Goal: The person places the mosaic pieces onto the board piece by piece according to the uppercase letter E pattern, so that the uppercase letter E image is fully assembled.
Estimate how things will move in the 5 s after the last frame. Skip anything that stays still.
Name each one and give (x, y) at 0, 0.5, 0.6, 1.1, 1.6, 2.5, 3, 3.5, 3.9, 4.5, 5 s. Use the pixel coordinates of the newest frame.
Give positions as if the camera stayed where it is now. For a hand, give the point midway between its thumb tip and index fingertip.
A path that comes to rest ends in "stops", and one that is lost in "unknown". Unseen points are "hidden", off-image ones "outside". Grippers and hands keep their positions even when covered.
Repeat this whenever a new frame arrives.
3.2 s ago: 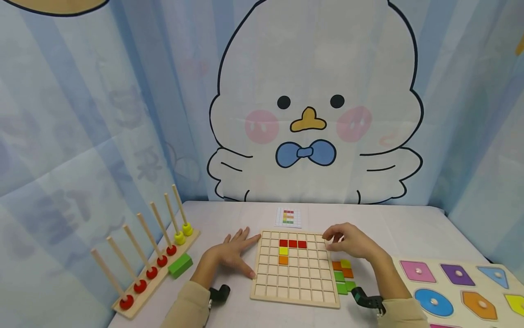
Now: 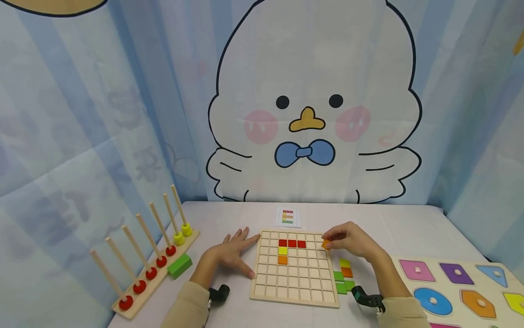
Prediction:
orange square mosaic tile: (326, 244) (313, 238) (310, 238) (300, 242) (296, 248) (294, 259) stops
right hand: (324, 240) (313, 236) (310, 237) (300, 241) (297, 248) (295, 260) (294, 261) (294, 259) (309, 242) (335, 253) (345, 268)

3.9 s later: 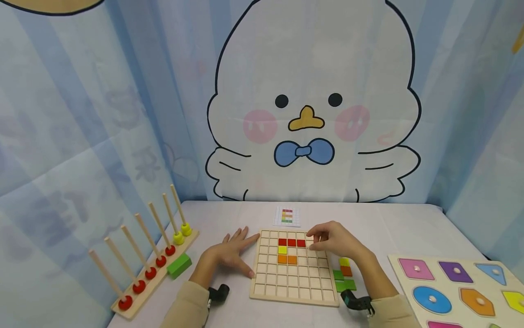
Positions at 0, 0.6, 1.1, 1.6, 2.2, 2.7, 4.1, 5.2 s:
orange square mosaic tile: (346, 271) (346, 271) (346, 271) (346, 271) (345, 270) (345, 270) (337, 254) (312, 235)
right hand: (309, 241) (335, 252) (344, 267) (343, 268) (343, 268) (344, 269) (331, 247) (312, 234)

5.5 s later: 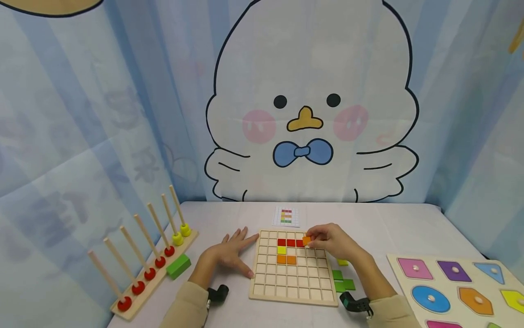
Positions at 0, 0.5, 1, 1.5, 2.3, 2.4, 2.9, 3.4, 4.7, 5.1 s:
orange square mosaic tile: (307, 241) (303, 253) (302, 259) stops
yellow square mosaic tile: (342, 262) (342, 262) (342, 262) (342, 262) (342, 262) (342, 262) (342, 262) (342, 262) (340, 255) (337, 249)
right hand: (307, 239) (304, 252) (303, 258) (302, 259) (315, 244) (317, 241) (327, 240) (336, 251) (338, 256) (337, 246)

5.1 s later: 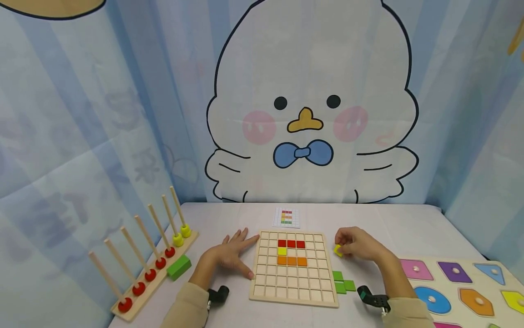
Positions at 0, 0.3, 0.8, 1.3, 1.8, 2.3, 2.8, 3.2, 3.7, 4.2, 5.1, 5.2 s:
yellow square mosaic tile: (337, 250) (331, 241) (318, 235) (306, 235) (292, 248) (285, 258) (282, 267) stops
right hand: (337, 247) (330, 238) (320, 233) (308, 235) (295, 248) (288, 259) (285, 267) (284, 268) (285, 270) (287, 261) (326, 247) (328, 247)

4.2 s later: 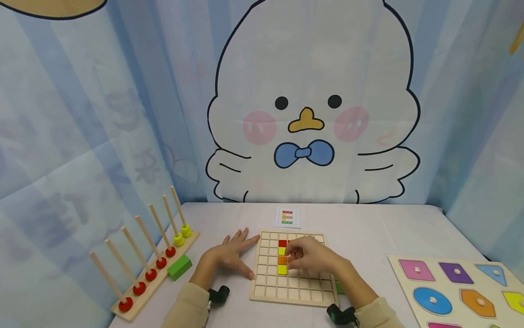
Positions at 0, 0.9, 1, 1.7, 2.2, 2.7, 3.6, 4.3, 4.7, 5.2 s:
green square mosaic tile: (338, 277) (338, 277) (338, 277) (338, 277) (337, 275) (337, 275) (337, 262) (324, 242) (313, 237) (303, 240)
right hand: (288, 261) (327, 247) (329, 248) (340, 268) (339, 272) (338, 272) (337, 260) (324, 239) (314, 235) (303, 241)

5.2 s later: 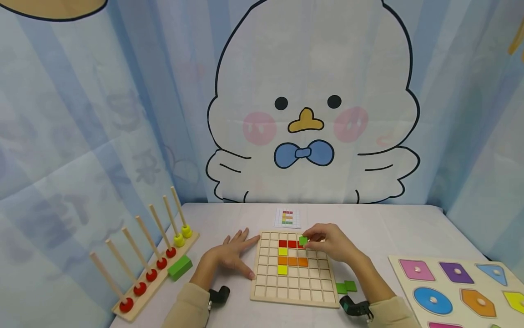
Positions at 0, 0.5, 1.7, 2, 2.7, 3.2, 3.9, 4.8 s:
green square mosaic tile: (303, 241) (295, 247) (285, 272) (284, 278) stops
right hand: (303, 241) (296, 248) (285, 273) (286, 276) (285, 279) (285, 279) (294, 262) (331, 254)

